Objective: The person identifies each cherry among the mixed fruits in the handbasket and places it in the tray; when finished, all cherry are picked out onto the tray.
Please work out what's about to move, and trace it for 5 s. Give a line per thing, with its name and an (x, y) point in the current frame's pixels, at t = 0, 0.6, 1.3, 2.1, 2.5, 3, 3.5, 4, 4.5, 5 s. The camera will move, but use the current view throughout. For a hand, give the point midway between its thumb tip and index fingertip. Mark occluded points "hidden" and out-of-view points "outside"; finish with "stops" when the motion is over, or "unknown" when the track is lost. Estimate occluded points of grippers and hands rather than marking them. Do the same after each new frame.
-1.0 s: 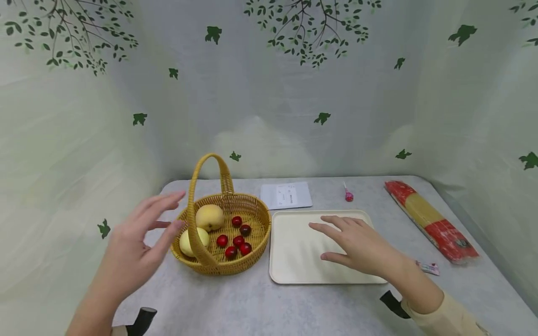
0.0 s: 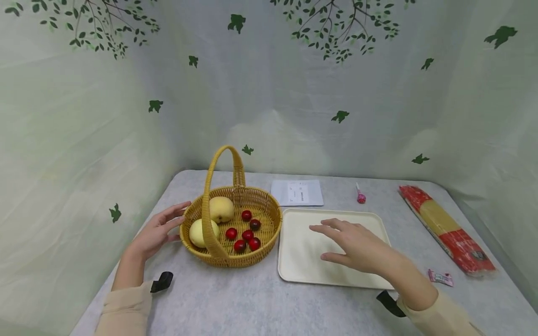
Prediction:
red cherry: (246, 216) (246, 216) (246, 216) (244, 217) (248, 213) (254, 208) (259, 203) (281, 203) (293, 216) (297, 224)
right hand: (308, 242) (262, 216) (229, 197) (231, 214) (227, 221) (234, 213) (249, 205) (270, 204) (282, 217) (287, 227)

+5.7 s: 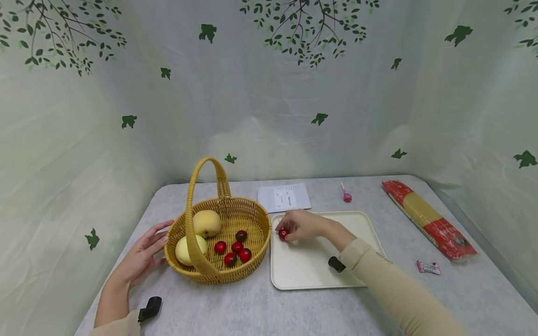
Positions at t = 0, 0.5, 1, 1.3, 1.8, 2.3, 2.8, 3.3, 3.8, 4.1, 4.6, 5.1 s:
dark red cherry: (241, 236) (241, 236) (241, 236) (241, 236) (241, 236) (241, 236) (241, 236) (240, 237) (235, 227) (232, 222) (250, 216) (275, 213)
right hand: (275, 236) (272, 236) (272, 224) (258, 214) (228, 223) (223, 227) (224, 231) (226, 236) (225, 233) (224, 227) (239, 220) (264, 217)

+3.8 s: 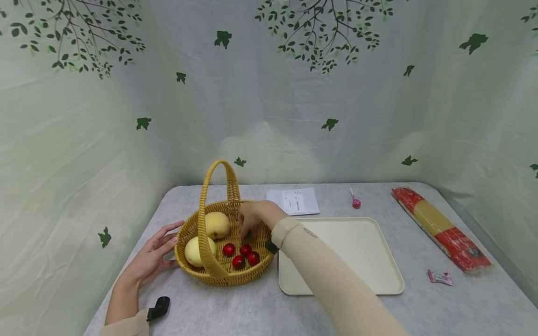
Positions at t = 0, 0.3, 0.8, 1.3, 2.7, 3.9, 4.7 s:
dark red cherry: (244, 230) (242, 224) (259, 218) (284, 216) (305, 237) stops
right hand: (235, 235) (233, 229) (249, 222) (274, 220) (296, 238) (297, 239) (276, 220)

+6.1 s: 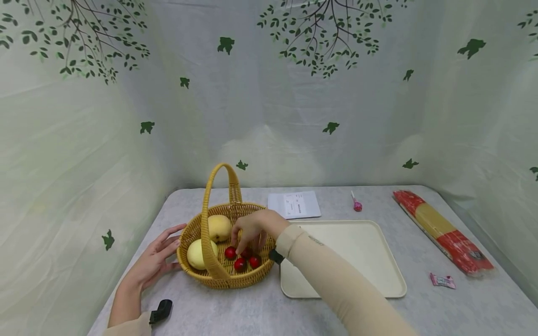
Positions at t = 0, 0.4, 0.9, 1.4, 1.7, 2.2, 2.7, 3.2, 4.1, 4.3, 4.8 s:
red cherry: (247, 253) (247, 253) (247, 253) (244, 246) (245, 241) (253, 228) (266, 218) (285, 217) (315, 225) (317, 228) (320, 235)
right hand: (228, 250) (232, 253) (234, 252) (237, 248) (239, 243) (244, 232) (257, 223) (276, 223) (305, 228) (308, 232) (310, 237)

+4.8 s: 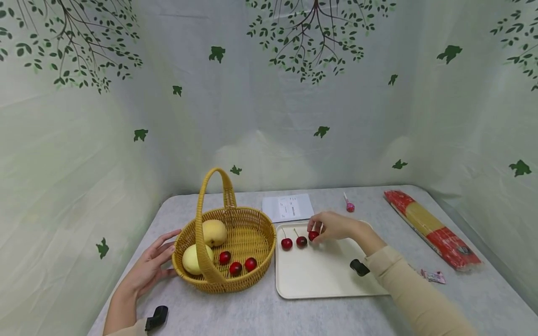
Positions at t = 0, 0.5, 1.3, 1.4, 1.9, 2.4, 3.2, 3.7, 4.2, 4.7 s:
right hand: (303, 239) (306, 241) (307, 242) (308, 242) (285, 221) (235, 227) (210, 249) (209, 255) (215, 258) (218, 255)

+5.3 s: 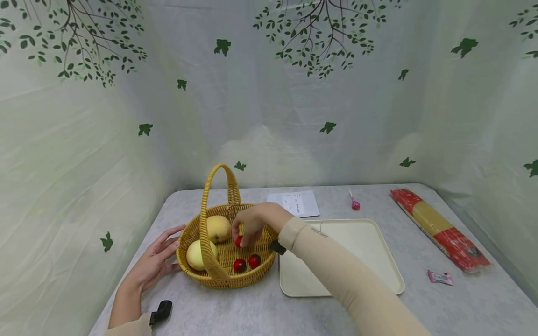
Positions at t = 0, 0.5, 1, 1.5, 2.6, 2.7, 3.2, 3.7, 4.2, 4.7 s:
red cherry: (240, 241) (249, 232) (260, 222) (280, 217) (334, 226) (335, 228) (338, 234) stops
right hand: (232, 244) (241, 235) (251, 225) (270, 220) (323, 227) (324, 229) (327, 234) (325, 234) (326, 234) (314, 221)

